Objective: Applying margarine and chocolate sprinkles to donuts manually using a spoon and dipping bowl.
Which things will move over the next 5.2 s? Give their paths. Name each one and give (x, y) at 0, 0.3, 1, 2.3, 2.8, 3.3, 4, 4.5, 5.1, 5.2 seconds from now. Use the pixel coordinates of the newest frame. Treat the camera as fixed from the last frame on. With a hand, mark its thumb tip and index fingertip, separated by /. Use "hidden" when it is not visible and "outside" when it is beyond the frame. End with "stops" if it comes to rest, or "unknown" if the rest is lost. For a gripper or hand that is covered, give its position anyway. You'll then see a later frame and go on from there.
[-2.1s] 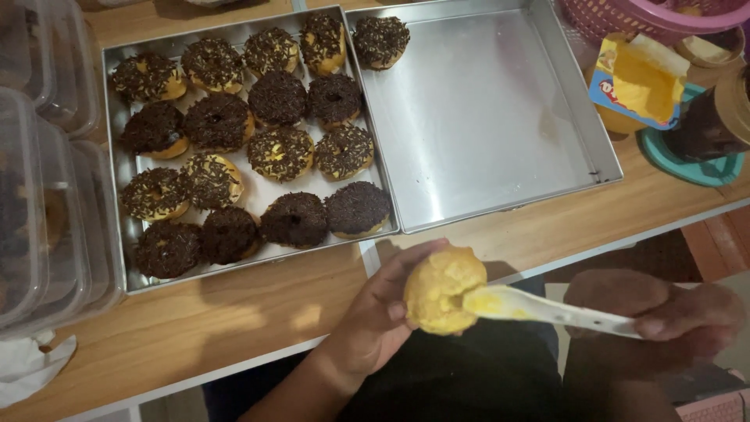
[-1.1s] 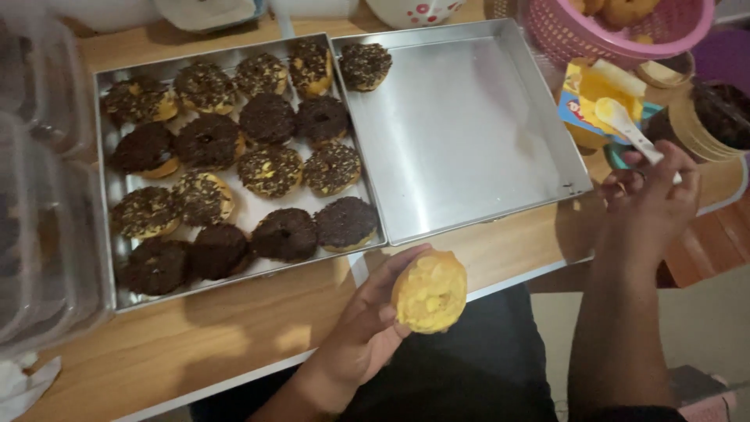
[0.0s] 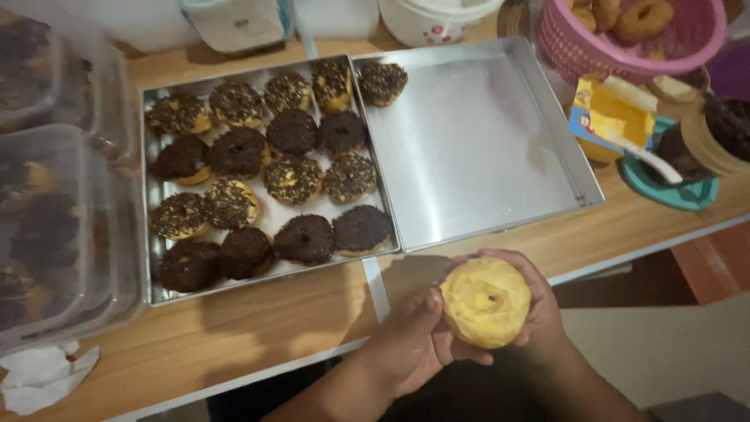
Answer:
small ring donut: (485, 301) (546, 200) outside hidden outside outside outside outside outside outside
left hand: (434, 298)/(489, 285) (427, 307)/(484, 303) (361, 307)/(334, 299) (347, 288)/(326, 299) (345, 288)/(323, 297) (345, 294)/(325, 297) (347, 293)/(325, 298) (350, 289)/(327, 293) (347, 288)/(323, 297) (345, 285)/(320, 300)
right hand: (523, 344)/(485, 256) (510, 217)/(552, 150) (434, 1)/outside outside outside outside outside (422, 3)/outside outside outside

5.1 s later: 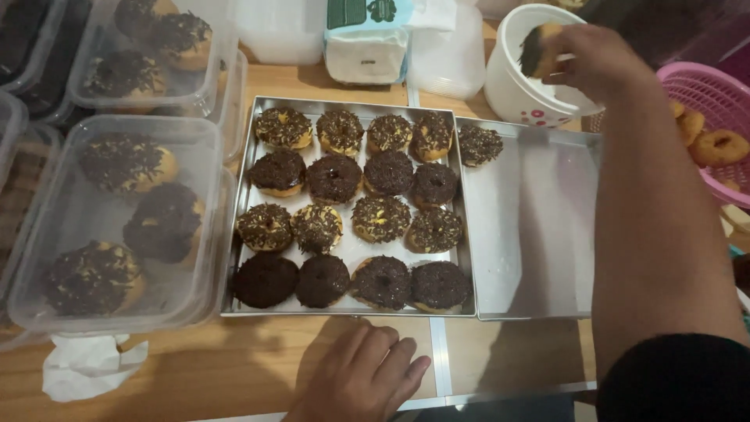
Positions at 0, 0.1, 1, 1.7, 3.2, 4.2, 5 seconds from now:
small ring donut: (543, 50) (562, 44) (621, 41) (535, 165) (531, 160) stops
left hand: (431, 355)/(402, 357) (431, 351)/(399, 359) (425, 360)/(400, 358) (424, 361)/(405, 357) (421, 365)/(406, 353) (417, 358)/(405, 354) (440, 393)/(433, 387)
right hand: (542, 67)/(542, 50) (565, 66)/(562, 48) (658, 38)/(624, 15) (561, 163)/(562, 153) outside (677, 121)/(670, 116) outside

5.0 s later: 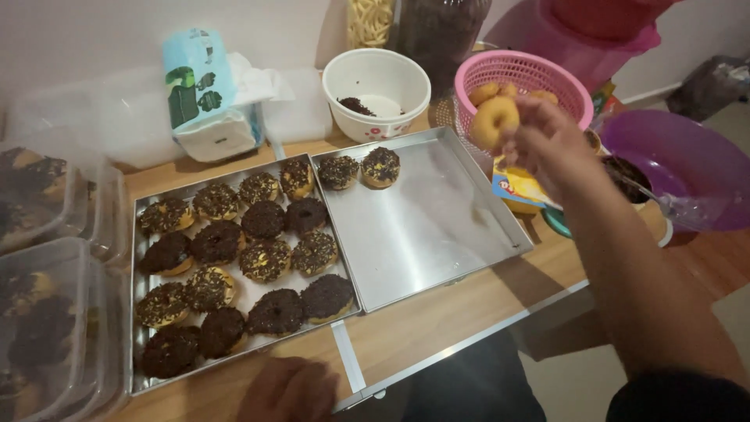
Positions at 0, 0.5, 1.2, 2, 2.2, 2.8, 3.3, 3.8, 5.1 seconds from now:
small ring donut: (495, 122) (480, 265) (434, 305) (432, 292) (429, 308) (418, 314) (421, 315) stops
left hand: (341, 383)/(332, 380) (447, 315)/(445, 314) (434, 331)/(423, 282) (405, 292)/(431, 262) (400, 293)/(441, 273) (393, 286)/(449, 300) (397, 288)/(450, 304) (395, 285)/(449, 302) (398, 286)/(451, 296)
right hand: (506, 136)/(504, 107) (476, 290)/(504, 258) (449, 252)/(441, 223) (558, 226)/(575, 213) (574, 238)/(610, 223) (556, 224)/(575, 208) (554, 205)/(552, 188) (555, 202)/(549, 194) (555, 200)/(543, 193)

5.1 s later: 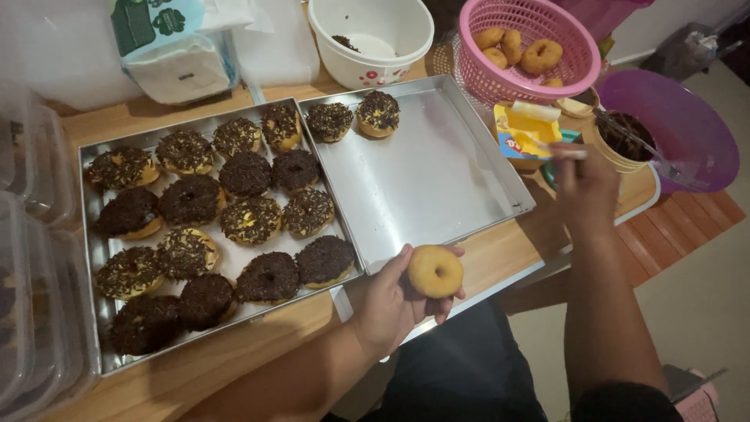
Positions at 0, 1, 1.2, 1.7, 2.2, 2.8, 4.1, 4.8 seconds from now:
small ring donut: (435, 271) (447, 265) (448, 266) (444, 258) (448, 253) (456, 264) (454, 260) (450, 257)
white plastic spoon: (554, 150) (496, 247) (501, 244) (554, 234) (566, 282) (566, 270) (531, 263) (620, 211)
left hand: (407, 244)/(462, 255) (419, 248)/(466, 247) (421, 249)/(467, 249) (413, 246)/(448, 230) (429, 255)/(448, 234) (435, 263)/(460, 242) (450, 289)/(450, 238) (447, 280)/(440, 236)
right hand: (567, 153)/(555, 147) (525, 226)/(508, 236) (528, 224)/(510, 233) (612, 235)/(581, 240) (635, 299)/(611, 299) (589, 279)/(581, 269) (557, 249)/(544, 255) (651, 216)/(633, 212)

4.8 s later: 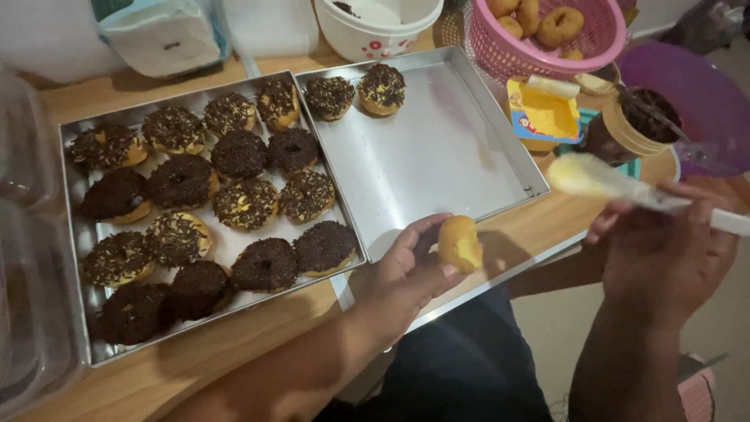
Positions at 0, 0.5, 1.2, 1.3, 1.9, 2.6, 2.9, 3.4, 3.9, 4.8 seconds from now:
white plastic spoon: (650, 197) (569, 286) (576, 255) (564, 271) (590, 251) (582, 248) (571, 236) (676, 177) (588, 125) (573, 137)
left hand: (455, 269)/(448, 221) (469, 273)/(454, 222) (469, 285)/(465, 226) (473, 287)/(464, 225) (462, 280)/(466, 224) (431, 270)/(462, 227) stops
right hand: (686, 202)/(663, 197) (604, 302)/(577, 283) (612, 251)/(595, 254) (599, 272)/(579, 271) (623, 258)/(605, 251) (613, 242)/(598, 245) (608, 225)/(579, 233) (699, 172)/(686, 174) (584, 126)/(579, 112) (583, 133)/(572, 130)

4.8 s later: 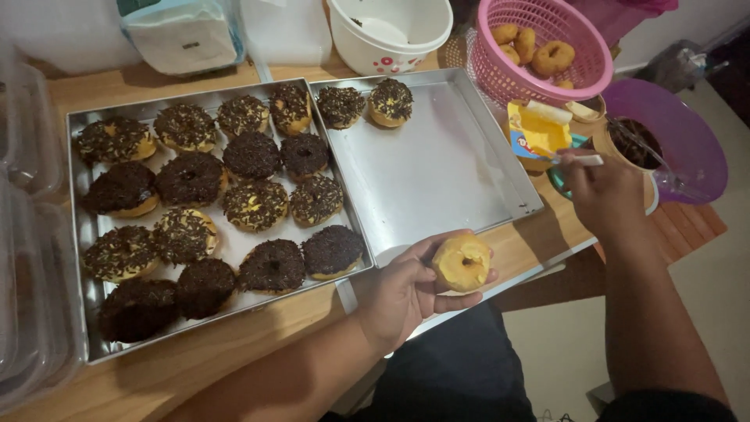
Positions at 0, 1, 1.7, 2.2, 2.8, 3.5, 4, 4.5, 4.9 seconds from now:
small ring donut: (462, 263) (461, 260) (463, 258) (465, 253) (465, 255) (481, 259) (484, 268) (481, 264) (480, 257)
white plastic spoon: (566, 159) (582, 148) (558, 249) (509, 257) (523, 261) (570, 239) (572, 224) (591, 250) (576, 264)
left hand: (438, 276)/(469, 235) (436, 275)/(466, 235) (437, 269)/(464, 229) (451, 276)/(456, 232) (449, 279)/(458, 235) (469, 281)/(469, 232) (474, 292)/(478, 240) (464, 286)/(471, 236) (466, 279)/(470, 229)
right hand: (575, 156)/(565, 153) (607, 140)/(582, 144) (587, 237)/(569, 243) (535, 249)/(523, 254) (542, 258)/(532, 261) (628, 214)/(583, 228) (616, 191)/(580, 210) (641, 263)/(614, 255) (602, 291)/(590, 273)

